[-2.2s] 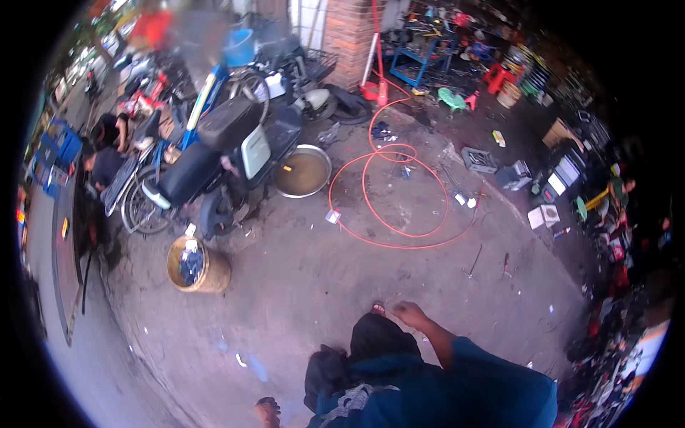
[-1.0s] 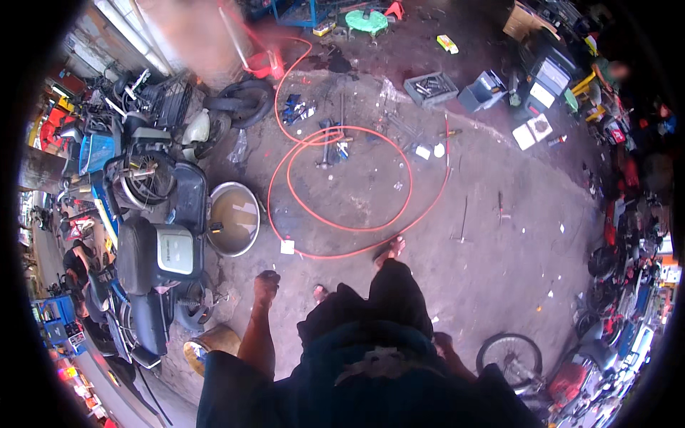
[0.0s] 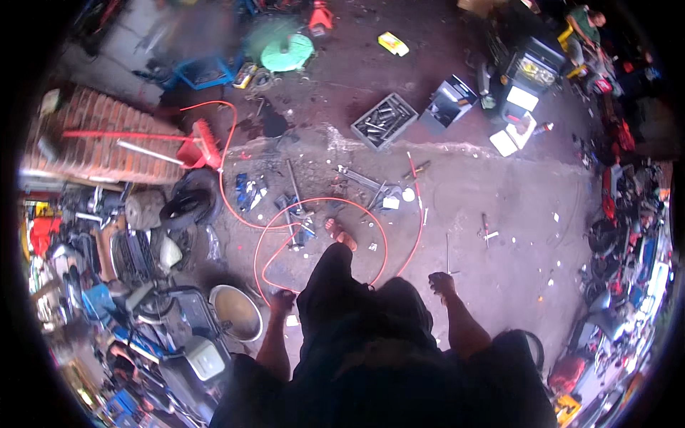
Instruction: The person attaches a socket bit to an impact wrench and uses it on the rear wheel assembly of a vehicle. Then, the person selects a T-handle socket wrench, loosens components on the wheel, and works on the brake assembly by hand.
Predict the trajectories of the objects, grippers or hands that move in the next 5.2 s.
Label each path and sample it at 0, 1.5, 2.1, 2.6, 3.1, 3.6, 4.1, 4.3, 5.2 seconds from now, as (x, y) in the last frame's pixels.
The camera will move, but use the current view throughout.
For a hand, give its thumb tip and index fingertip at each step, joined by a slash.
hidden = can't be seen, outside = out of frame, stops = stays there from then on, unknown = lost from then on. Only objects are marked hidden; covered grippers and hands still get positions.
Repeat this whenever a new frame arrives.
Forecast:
left hand: (293, 298)/(294, 293) (290, 228)/(286, 227) (251, 156)/(253, 157) (225, 148)/(229, 148) (213, 95)/(217, 96) (219, 93)/(222, 91) (215, 85)/(219, 89) (215, 87)/(220, 91) (226, 89)/(230, 94)
right hand: (430, 275)/(429, 274) (399, 130)/(398, 127) (328, 52)/(325, 54) (296, 39)/(299, 40) (220, 1)/(223, 2) (200, 13)/(204, 1) outside outside outside

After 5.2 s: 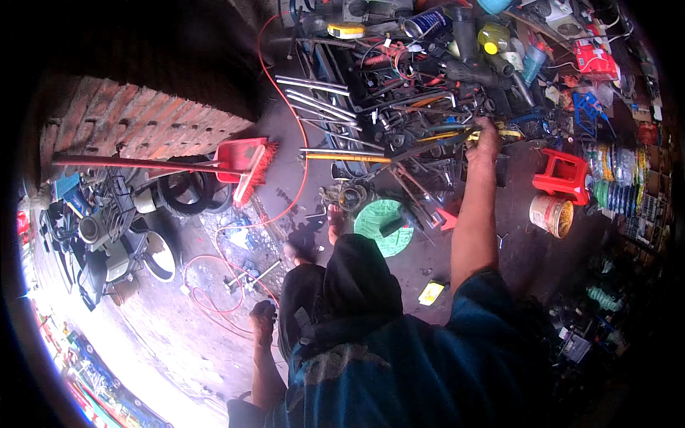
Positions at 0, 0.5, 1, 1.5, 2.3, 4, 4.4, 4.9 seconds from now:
yellow-handled pliers: (484, 135) (451, 117) (451, 117) (451, 117) (451, 117) (451, 117) hidden hidden
steel T-handle socket wrench: hidden hidden hidden hidden hidden (274, 307) (267, 371) (247, 403)
left hand: (272, 306)/(273, 303) (277, 308)/(277, 304) (292, 314)/(291, 310) (305, 319)/(303, 314) (318, 334)/(321, 330) (251, 376)/(244, 356) (270, 409)/(269, 398) outside
right hand: (477, 115)/(478, 113) (395, 128)/(410, 107) (351, 138)/(349, 116) (353, 120)/(348, 108) (362, 137)/(364, 125) (304, 232)/(303, 242) (248, 321)/(254, 321) (223, 368)/(228, 367)

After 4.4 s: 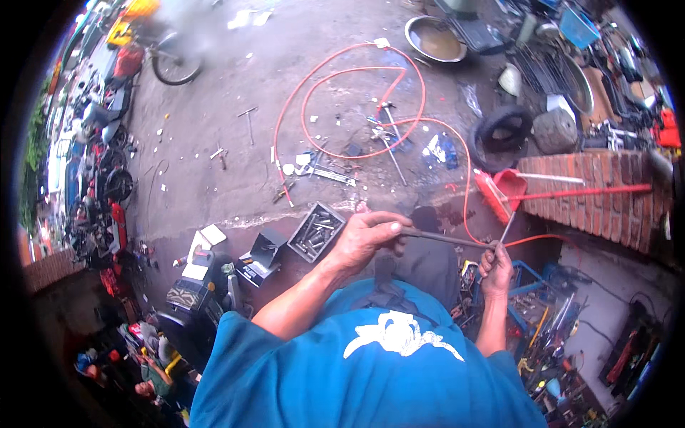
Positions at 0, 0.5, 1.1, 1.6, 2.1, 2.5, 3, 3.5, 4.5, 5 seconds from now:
steel T-handle socket wrench: (447, 239) (351, 138) (282, 26) outside outside outside outside outside outside outside
left hand: (399, 228)/(408, 226) (278, 148)/(286, 131) (240, 13)/(242, 10) outside outside outside outside outside outside outside
right hand: (503, 245)/(494, 244) (412, 125)/(405, 130) (311, 39)/(313, 49) (265, 5)/(270, 12) outside outside outside outside outside outside

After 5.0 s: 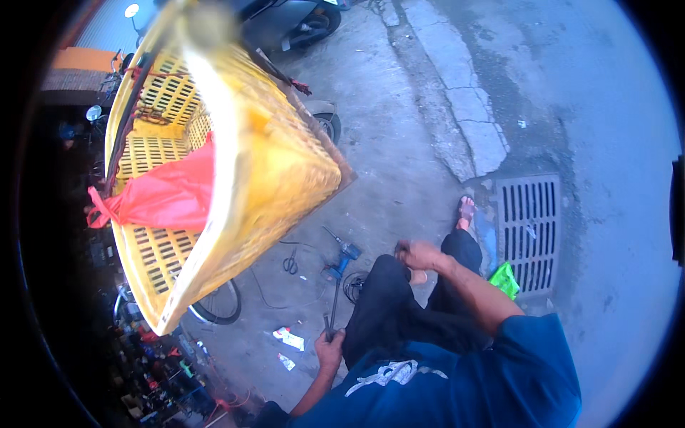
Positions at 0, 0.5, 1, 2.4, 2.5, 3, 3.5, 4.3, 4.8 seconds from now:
steel T-handle socket wrench: (335, 302) (317, 250) (308, 218) (315, 211) (315, 211) (316, 210) (314, 208) stops
left hand: (342, 329)/(341, 337) (311, 275)/(321, 285) (322, 248)/(332, 252) (335, 233)/(328, 230) (335, 232)/(327, 230) (335, 232)/(327, 229) (334, 230)/(327, 227) (335, 222)/(326, 221) (331, 224)/(324, 222)
right hand: (399, 254)/(400, 251) (411, 166)/(413, 165) (364, 137)/(365, 134) (327, 149)/(323, 150) stops

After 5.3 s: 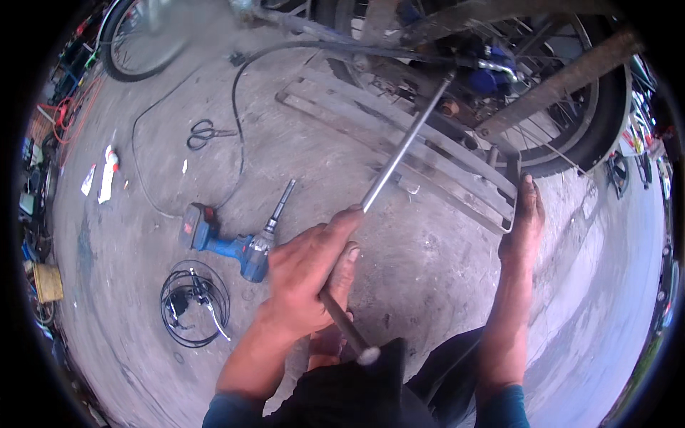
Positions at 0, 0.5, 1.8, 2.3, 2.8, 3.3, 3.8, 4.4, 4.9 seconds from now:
steel T-handle socket wrench: (407, 142) (386, 152) (391, 144) (390, 149) (388, 148) (410, 157) (395, 162) (399, 161) (398, 155)
left hand: (353, 247)/(355, 211) (344, 247)/(341, 216) (345, 256)/(360, 207) (341, 249)/(356, 211) (355, 250)/(362, 199) (390, 264)/(393, 216) (320, 237)/(344, 217) (352, 252)/(351, 222) (361, 257)/(354, 217)
right hand: (532, 179)/(519, 169) (370, 335)/(408, 279) (337, 337)/(331, 301) (376, 300)/(387, 266) (387, 394)/(401, 335) (194, 221)/(214, 201) (415, 306)/(413, 283) (386, 199)/(373, 188) (397, 172)/(360, 177)

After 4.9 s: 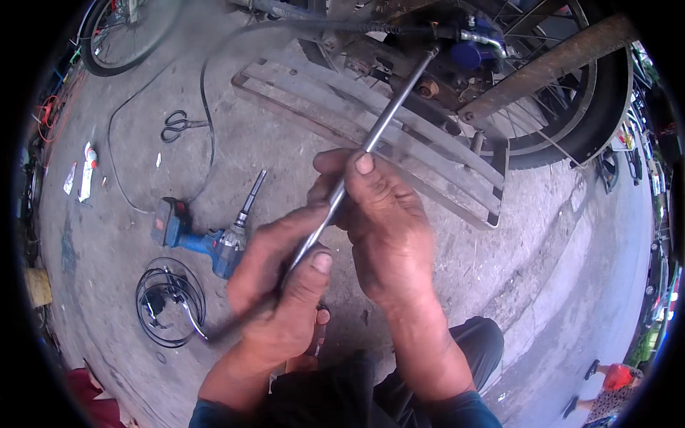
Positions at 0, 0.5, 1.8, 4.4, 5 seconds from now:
steel T-handle socket wrench: (372, 139) (352, 143) (291, 260) stops
blue brake caliper: (470, 51) (470, 51) (470, 51) (431, 19) (445, 19)
left hand: (324, 258)/(315, 210) (285, 273)/(240, 228) (302, 139)/(307, 82) (421, 58)/outside (431, 55)/outside
right hand: (367, 157)/(324, 164) (348, 156)/(332, 180) (464, 231)/(476, 232) unknown

